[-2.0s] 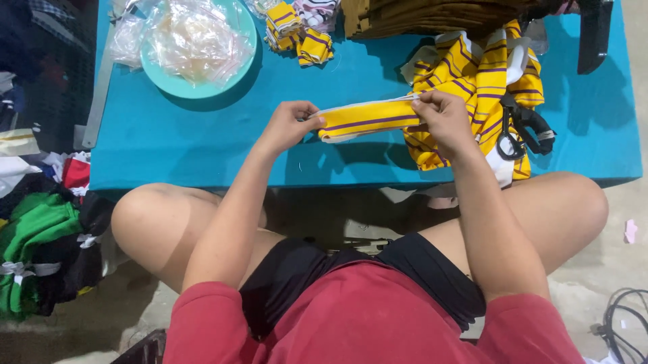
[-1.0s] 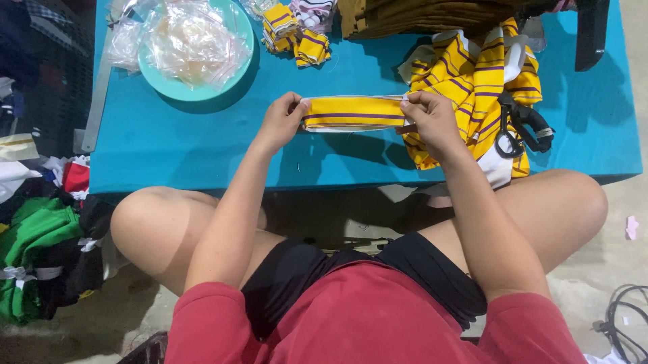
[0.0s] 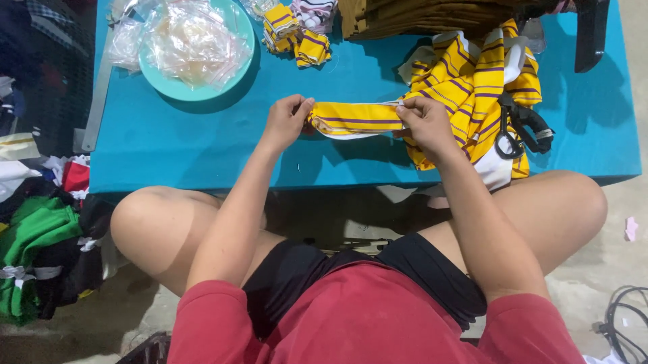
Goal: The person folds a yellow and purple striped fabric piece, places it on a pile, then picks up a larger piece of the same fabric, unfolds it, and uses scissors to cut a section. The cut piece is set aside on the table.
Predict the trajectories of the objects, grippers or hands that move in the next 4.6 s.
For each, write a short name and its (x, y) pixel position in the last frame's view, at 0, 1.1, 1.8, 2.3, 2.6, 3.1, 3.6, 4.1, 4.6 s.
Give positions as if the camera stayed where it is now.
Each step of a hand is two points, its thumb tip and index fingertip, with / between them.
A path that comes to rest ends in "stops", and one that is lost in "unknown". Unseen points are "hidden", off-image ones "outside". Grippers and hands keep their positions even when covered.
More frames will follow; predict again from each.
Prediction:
small yellow striped fabric strip: (356, 118) (359, 128) (359, 141) (360, 131) (358, 130) (364, 124) (351, 130) (308, 48) (311, 42)
left hand: (312, 98)/(311, 117) (339, 118)/(329, 106) (362, 138)/(368, 117) (348, 135)/(346, 122) (351, 131)/(340, 109) (356, 134)/(354, 101) (350, 124)/(343, 111) (335, 139)/(330, 132) (336, 139)/(330, 128)
right hand: (396, 109)/(394, 106) (377, 118)/(379, 111) (358, 134)/(359, 128) (376, 123)/(377, 117) (368, 126)/(375, 119) (356, 125)/(367, 121) (352, 130)/(352, 125) (310, 50)/(306, 47) (307, 29)/(315, 18)

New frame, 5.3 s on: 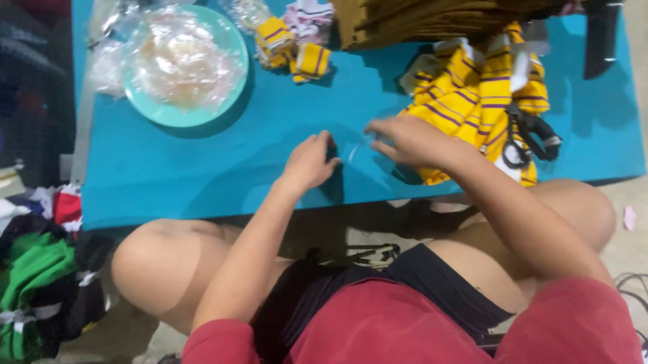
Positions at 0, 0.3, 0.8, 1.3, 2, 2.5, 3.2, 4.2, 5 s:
black scissors: (526, 131) (526, 131) (502, 142) (510, 123) (555, 102) (505, 113) (632, 106) (635, 109) (538, 103)
yellow striped fabric panel: (506, 96) (506, 96) (506, 96) (506, 96) (506, 96) (510, 99) (547, 97) (567, 102) (458, 128)
crumpled yellow striped fabric piece: (451, 106) (451, 106) (470, 117) (469, 126) (442, 132) (465, 121) (469, 122) (496, 139) (546, 168)
left hand: (337, 161)/(330, 147) (363, 166)/(355, 151) (483, 129)/(476, 118) (428, 116)/(422, 111) (447, 110)/(457, 91) (393, 41)/(399, 45) (462, 153)/(488, 121) (464, 134)/(470, 140) (464, 112)/(455, 100)
right hand: (373, 143)/(368, 132) (513, 110)/(512, 88) (486, 129)/(503, 106) (492, 113)/(511, 107) (534, 117)/(561, 132) (478, 138)/(500, 132) (619, 91)/(638, 84) outside (510, 103)/(513, 74)

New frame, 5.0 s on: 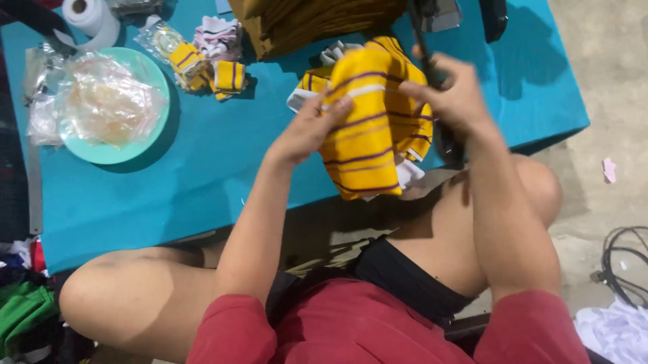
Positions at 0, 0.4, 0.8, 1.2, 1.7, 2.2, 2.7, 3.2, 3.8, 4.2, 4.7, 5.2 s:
black scissors: (433, 79) (486, 66) (592, 61) (483, 125) (583, 115) (555, 86) (576, 122) (498, 61) (443, 72) (394, 82) (404, 70) (363, 47)
large yellow striped fabric with white back: (339, 53) (339, 53) (339, 53) (339, 53) (339, 53) (339, 53) (339, 53) (339, 53) (339, 53) (349, 52) (242, 70) (302, 125)
yellow striped fabric panel: (375, 116) (400, 102) (448, 86) (445, 100) (484, 89) (481, 90) (529, 98) (445, 104) (464, 94) (437, 92) stops
crumpled yellow striped fabric piece: (314, 91) (314, 91) (314, 91) (314, 91) (314, 91) (314, 91) (350, 94) (347, 115) (362, 143) stops
left hand: (349, 101)/(357, 89) (393, 137)/(380, 126) (349, 50)/(365, 63) (459, 16)/(501, 22) (373, 92)/(367, 96) (400, 30)/(409, 29) (303, 43)/(312, 41) (317, 108)/(325, 92) (361, 61)/(370, 54) (329, 55)/(327, 61) (297, 6)/(299, 1) (331, 168)/(349, 146)
right hand: (401, 85)/(413, 54) (474, 47)/(483, 45) (614, 36)/(636, 24) (473, 64)/(482, 69) outside/(626, 34) (581, 39)/(588, 32) outside (473, 65)/(491, 75) (417, 77)/(422, 76) (374, 86)/(392, 76) (397, 80)/(410, 64) (377, 112)/(368, 100)

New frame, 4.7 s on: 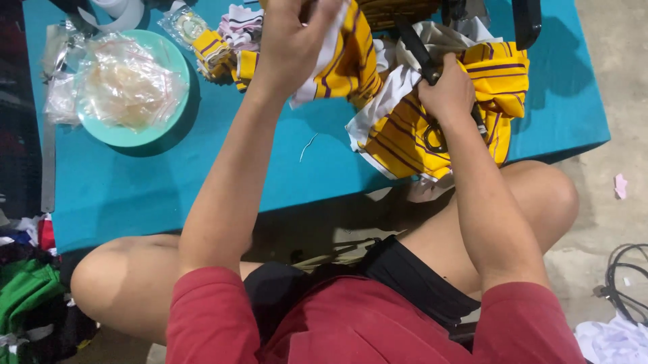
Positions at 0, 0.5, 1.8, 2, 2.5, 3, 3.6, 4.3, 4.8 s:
black scissors: (429, 71) (401, 47) stops
large yellow striped fabric with white back: (344, 61) (360, 120) (350, 113) (369, 96) (393, 88) (371, 81) (408, 79) (464, 78) (412, 95)
left hand: outside (354, 166)/(373, 145) (311, 165)/(304, 155) (357, 161)/(339, 123) (337, 100)/(327, 104) (358, 84)/(347, 85) (328, 119)/(331, 104) (403, 93)/(405, 79) (442, 148)/(450, 143)
right hand: (419, 81)/(434, 65) (397, 112)/(389, 99) (452, 48)/(461, 44) (460, 30)/(472, 25) (485, 76)/(483, 51) (424, 78)/(434, 26) (542, 17)/(537, 17) (601, 18)/(569, 17) (415, 114)/(438, 66)

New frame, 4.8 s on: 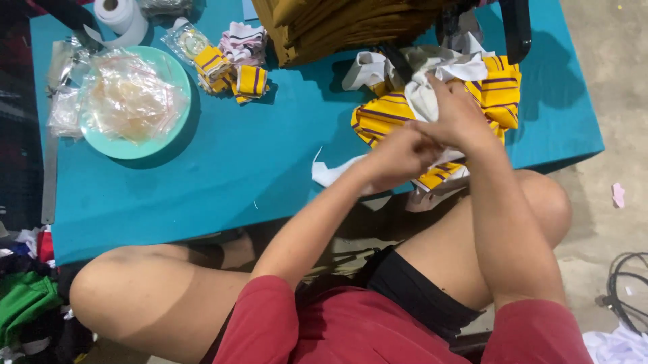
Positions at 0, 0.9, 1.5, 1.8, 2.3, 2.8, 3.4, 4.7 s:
large yellow striped fabric with white back: (400, 111) (404, 97) (337, 136) (337, 133) (281, 156) (279, 177) (323, 145) (317, 148)
left hand: (435, 158)/(444, 153) (423, 151)/(404, 104) (272, 165)/(270, 115) (370, 147)/(346, 88) (190, 122)/(194, 116) (255, 132)/(258, 135) (188, 134)/(195, 151) (228, 187)/(225, 171)
right hand: (408, 126)/(429, 78) (419, 138)/(402, 93) (394, 116)/(392, 79) (377, 92)/(376, 98) (370, 107)/(371, 78) (307, 192)/(308, 181) (416, 71)/(410, 58) (362, 131)/(349, 120)

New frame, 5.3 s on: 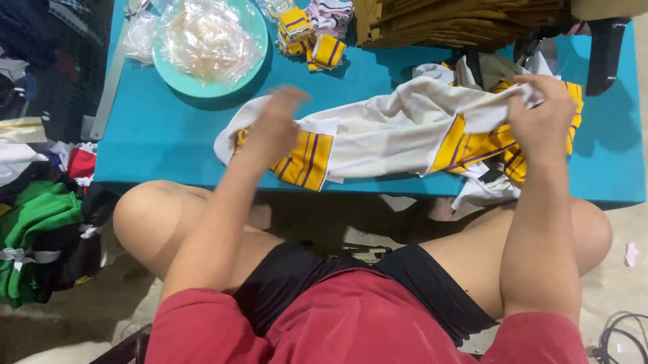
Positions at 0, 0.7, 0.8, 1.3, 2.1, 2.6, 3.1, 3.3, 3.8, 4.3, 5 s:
large yellow striped fabric with white back: (390, 131) (373, 139) (373, 144) (376, 144) (384, 143) (379, 148) (420, 120) (419, 120) (405, 121) (372, 116) (415, 111)
left hand: (296, 129)/(309, 99) (333, 157)/(326, 163) (327, 153)/(327, 148) (337, 141)/(340, 139) (323, 139)/(318, 130) (312, 121)/(310, 114) (315, 132)/(307, 94) (327, 129)/(322, 132) (307, 153)/(314, 116) (275, 39)/(261, 32) (236, 87)/(243, 83)
right hand: (519, 96)/(514, 80) (423, 132)/(422, 131) (422, 126)/(423, 124) (412, 132)/(407, 120) (454, 115)/(465, 101) (436, 126)/(427, 114) (554, 75)/(539, 59) (511, 88)/(536, 48) (439, 108)/(426, 94) (464, 135)/(452, 99) (545, 70)/(526, 59)

